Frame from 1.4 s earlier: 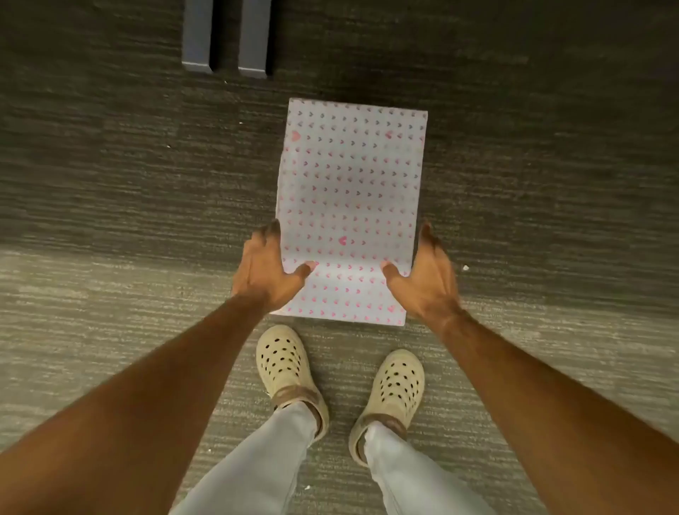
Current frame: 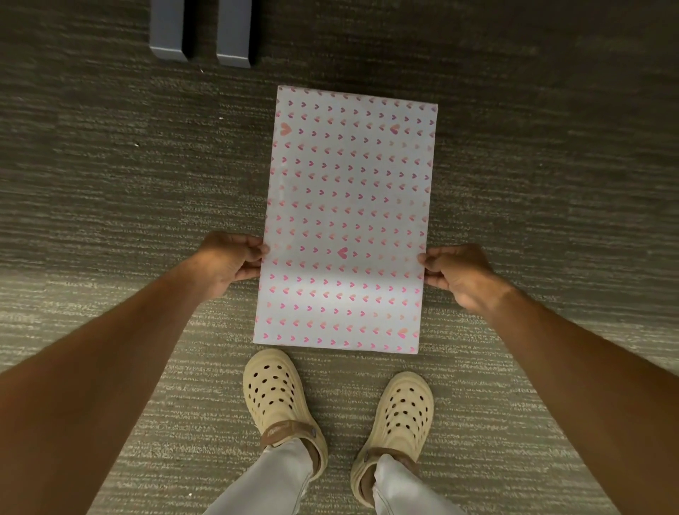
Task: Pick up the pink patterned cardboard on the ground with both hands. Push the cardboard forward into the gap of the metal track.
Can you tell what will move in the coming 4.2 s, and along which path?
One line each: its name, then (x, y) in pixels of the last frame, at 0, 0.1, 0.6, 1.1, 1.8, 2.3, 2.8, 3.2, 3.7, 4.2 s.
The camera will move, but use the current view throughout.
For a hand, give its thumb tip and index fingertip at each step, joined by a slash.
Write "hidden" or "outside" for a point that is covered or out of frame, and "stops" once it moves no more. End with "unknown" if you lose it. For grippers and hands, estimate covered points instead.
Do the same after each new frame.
white cardboard box with pink hearts: (346, 218) (346, 216) (336, 196) (328, 107) (331, 16) outside outside outside outside outside
left hand: (265, 252)/(269, 247) (265, 252)/(268, 247) (241, 218)/(250, 214) (229, 135)/(236, 131) (247, 43)/(246, 50) outside/(259, 10) outside outside unknown
right hand: (420, 260)/(417, 256) (420, 259)/(419, 255) (422, 229)/(417, 229) (422, 144)/(420, 144) (416, 48)/(414, 44) (409, 8)/(407, 10) outside outside unknown

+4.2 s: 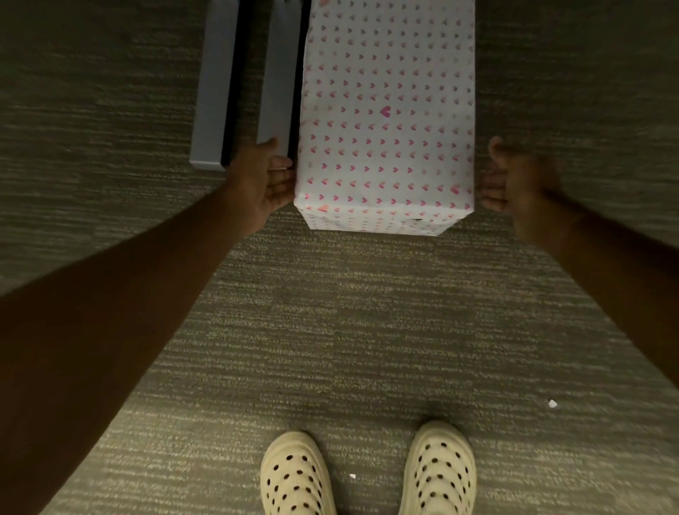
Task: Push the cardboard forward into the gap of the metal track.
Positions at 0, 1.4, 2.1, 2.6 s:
white cardboard box with pink hearts: (386, 106) (379, 47) (360, 53) (359, 53)
left hand: (282, 137)/(298, 165) (301, 119)/(297, 123) (283, 118)/(276, 119) (262, 80)/(272, 116)
right hand: (485, 136)/(476, 155) (452, 121)/(452, 118) (420, 125)/(424, 126) (433, 98)/(429, 112)

